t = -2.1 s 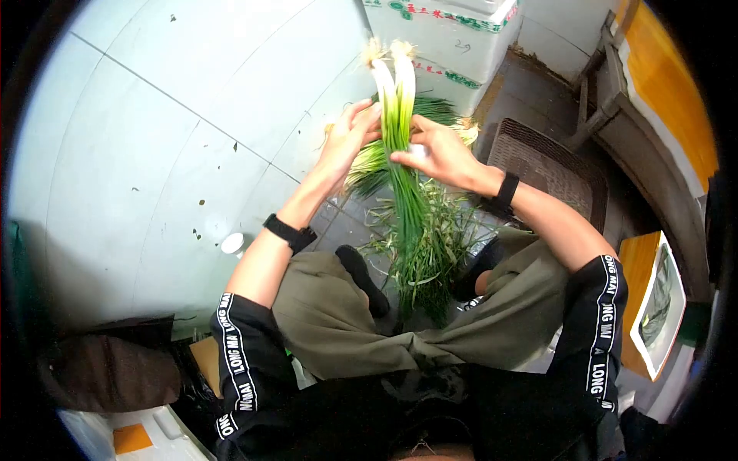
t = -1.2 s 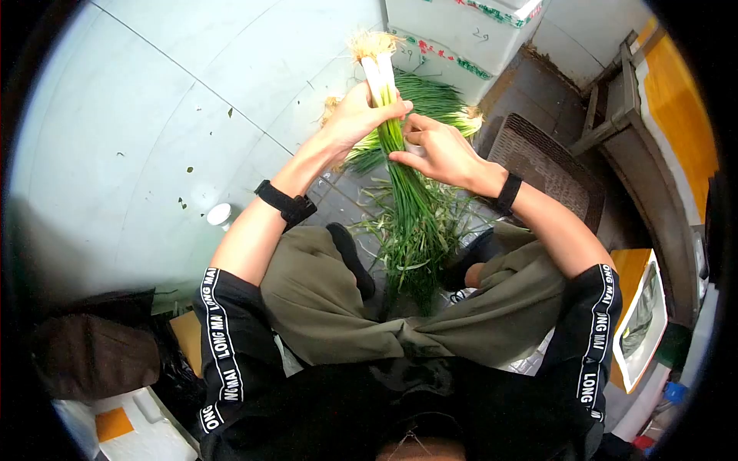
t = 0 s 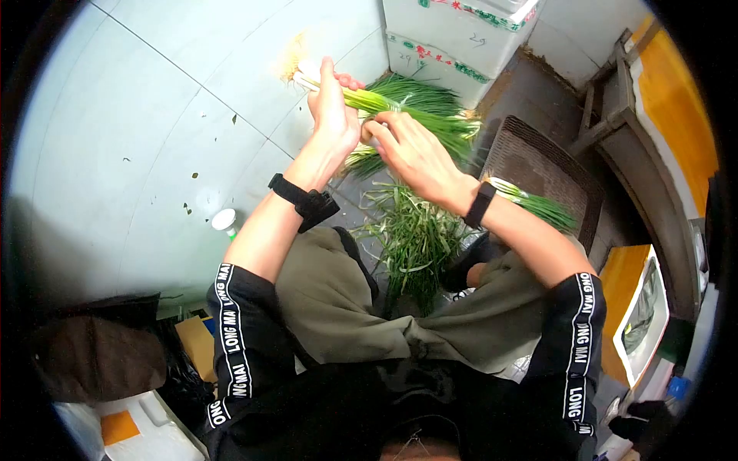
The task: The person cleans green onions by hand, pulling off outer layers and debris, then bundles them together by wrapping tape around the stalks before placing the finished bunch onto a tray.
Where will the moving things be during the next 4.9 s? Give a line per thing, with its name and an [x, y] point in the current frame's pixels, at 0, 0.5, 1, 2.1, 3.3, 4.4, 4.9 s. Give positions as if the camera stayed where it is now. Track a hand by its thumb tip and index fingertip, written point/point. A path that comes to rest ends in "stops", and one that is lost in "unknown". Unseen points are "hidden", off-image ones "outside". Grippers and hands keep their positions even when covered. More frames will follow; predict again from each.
thick bunch of green onions: [398, 108] [408, 94] [419, 118] [429, 130] [388, 65] [429, 115] [411, 139]
roll of tape: [372, 133] [398, 114] [414, 95] [427, 109] [389, 93] hidden [431, 118]
left hand: [329, 56]/[337, 74] [315, 58]/[330, 72] [337, 66]/[354, 85] [334, 58]/[355, 75] [283, 15]/[316, 32] [400, 86]/[419, 109] [417, 117]/[420, 101]
right hand: [388, 148]/[374, 126] [398, 121]/[414, 116] [442, 98]/[420, 83] [463, 94]/[434, 73] [437, 71]/[374, 76] [439, 119]/[420, 93] [435, 133]/[423, 96]

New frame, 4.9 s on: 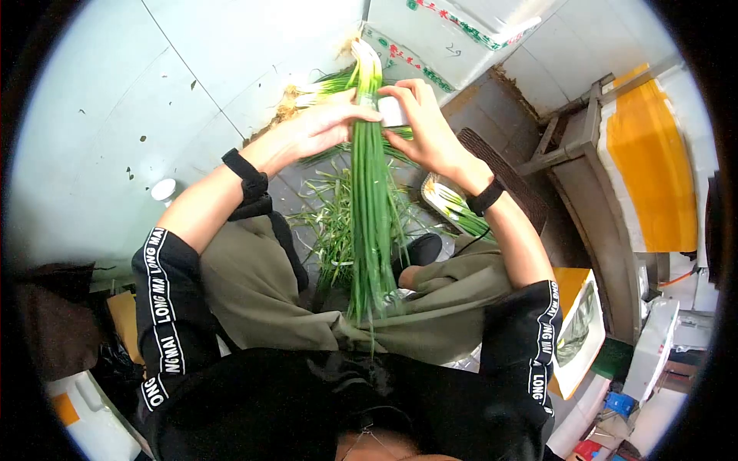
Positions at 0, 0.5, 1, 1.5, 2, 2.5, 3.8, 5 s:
thick bunch of green onions: [368, 129] [350, 113] [362, 117] [363, 101] [358, 110] [368, 97] [374, 108] [359, 116]
roll of tape: [392, 112] [406, 124] [391, 121] [394, 118] [380, 112] [390, 109] [393, 124] [389, 133]
left hand: [378, 108]/[385, 94] [353, 114]/[371, 79] [365, 130]/[358, 95] [364, 116]/[353, 95] [366, 126]/[375, 106] [369, 114]/[366, 80] [378, 111]/[374, 93] [380, 116]/[374, 109]
right hand: [393, 127]/[389, 89] [393, 138]/[403, 111] [374, 126]/[385, 115] [376, 122]/[389, 104] [365, 113]/[375, 101] [374, 111]/[387, 94] [381, 123]/[384, 114] [379, 126]/[377, 127]

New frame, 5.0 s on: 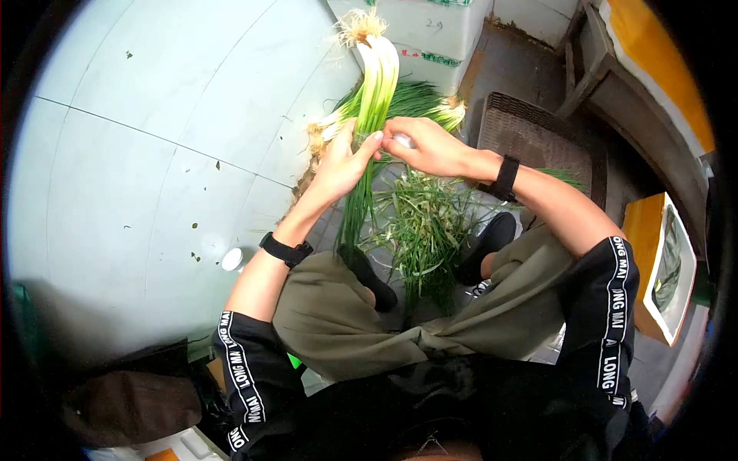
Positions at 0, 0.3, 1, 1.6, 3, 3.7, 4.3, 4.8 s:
thick bunch of green onions: [364, 141] [368, 143] [353, 143] [346, 140] [373, 146] [370, 169] [350, 167] [366, 197]
roll of tape: [399, 144] [401, 146] [397, 161] [442, 144] [411, 127] [422, 129] [430, 132] [401, 125]
left hand: [382, 132]/[377, 125] [385, 133]/[377, 120] [375, 125]/[361, 118] [361, 131]/[357, 116] [373, 131]/[366, 114] [362, 121]/[369, 131] [325, 109]/[342, 117] [391, 156]/[394, 160]
right hand: [385, 143]/[386, 143] [392, 143]/[395, 143] [379, 154]/[385, 165] [425, 117]/[418, 130] [386, 114]/[395, 112] [449, 43]/[444, 36] [403, 138]/[409, 132] [359, 128]/[375, 113]

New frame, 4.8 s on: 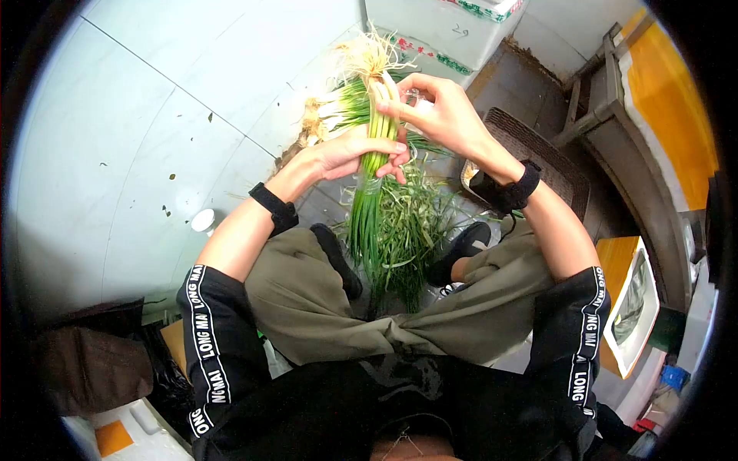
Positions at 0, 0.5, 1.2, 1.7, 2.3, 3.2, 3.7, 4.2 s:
thick bunch of green onions: [370, 175] [373, 161] [386, 168] [387, 164] [369, 122] [363, 126] [392, 128] [477, 95]
roll of tape: [422, 113] [439, 116] [434, 118] [440, 111] [433, 133] [422, 141] [412, 134] [508, 102]
left hand: [403, 141]/[404, 146] [396, 103]/[409, 111] [398, 107]/[410, 111] [411, 129]/[416, 121] [314, 72]/[338, 61] [329, 74]/[331, 69] [385, 83]/[370, 77] [339, 84]/[352, 84]
right hand: [382, 104]/[396, 96] [408, 95]/[417, 94] [405, 99]/[412, 95] [409, 93]/[422, 92] [407, 96]/[404, 104] [394, 137]/[397, 123] [381, 129]/[392, 108] [500, 66]/[483, 71]

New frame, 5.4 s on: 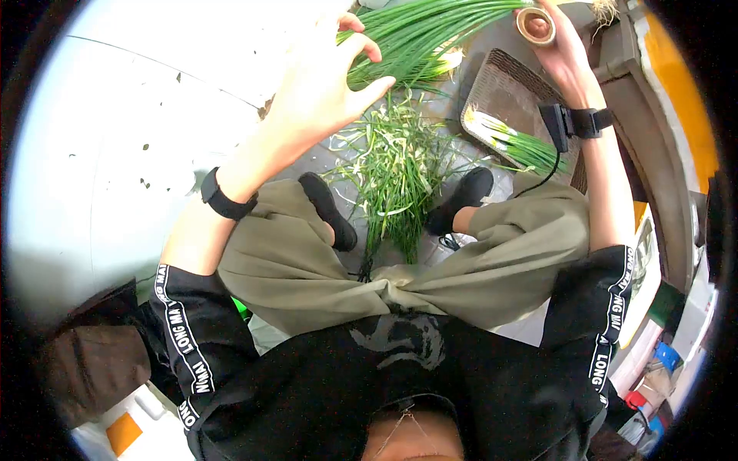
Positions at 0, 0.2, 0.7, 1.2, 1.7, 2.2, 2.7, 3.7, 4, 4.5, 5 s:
thick bunch of green onions: [490, 9] [492, 10] [490, 12] [483, 14] [480, 15] [497, 13] [513, 19] [548, 22] [562, 33] [564, 34] [538, 45]
roll of tape: [535, 25] [537, 26] [536, 26] [533, 25] [534, 27] [542, 28] [545, 39] [581, 56] [585, 58] [586, 59] [561, 58]
left hand: [383, 71]/[377, 49] [381, 69]/[374, 47] [370, 65]/[364, 54] [375, 73]/[368, 61] [369, 64]/[363, 57] [337, 65]/[328, 63] [368, 116]/[364, 95] [336, 50]/[349, 55] [349, 52]/[362, 58] [347, 52]/[359, 59] [336, 61]/[347, 63]
right hand: outside outside outside outside outside [553, 2]/[540, 6] [555, 16]/[544, 17] [587, 19]/outside [589, 22]/outside [591, 22]/outside [554, 27]/[555, 15]

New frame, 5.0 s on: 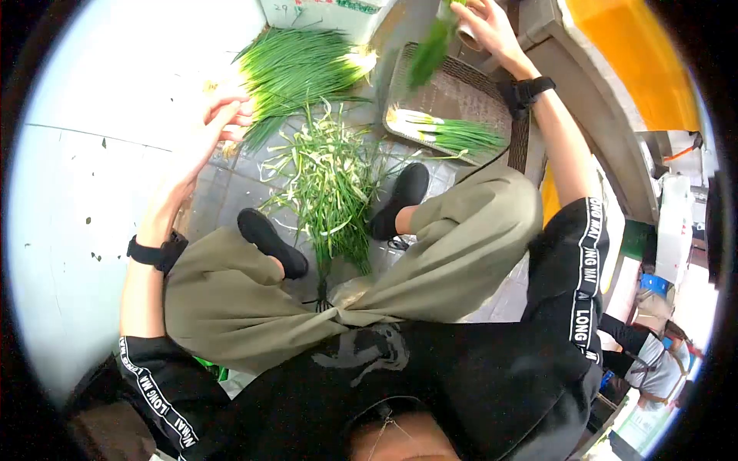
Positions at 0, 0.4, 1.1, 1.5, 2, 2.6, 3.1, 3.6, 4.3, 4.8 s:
thick bunch of green onions: [442, 29] [460, 101] [439, 108] [444, 121] stops
roll of tape: [469, 36] hidden hidden hidden hidden hidden outside [322, 62] [300, 57] hidden
bunch of green onions with yellowish stalks: hidden hidden hidden hidden hidden [258, 76] [250, 27] [268, 93] [246, 112] [255, 108]
left hand: [237, 96]/[249, 95] [238, 105]/[250, 104] [244, 106]/[253, 106] [168, 99]/[172, 90] [112, 158]/[118, 145] [111, 165]/[119, 150] [194, 105]/[192, 86] [276, 80]/[289, 52] [257, 96]/[249, 59] [270, 92]/[259, 69]
right hand: [457, 7]/outside [465, 105]/[458, 95] [441, 105]/[435, 98] [336, 78]/[335, 67] [239, 87]/[231, 78] [224, 77]/[220, 67] outside [266, 18]/[263, 4] [260, 55]/[269, 22] [284, 32]/[287, 24]

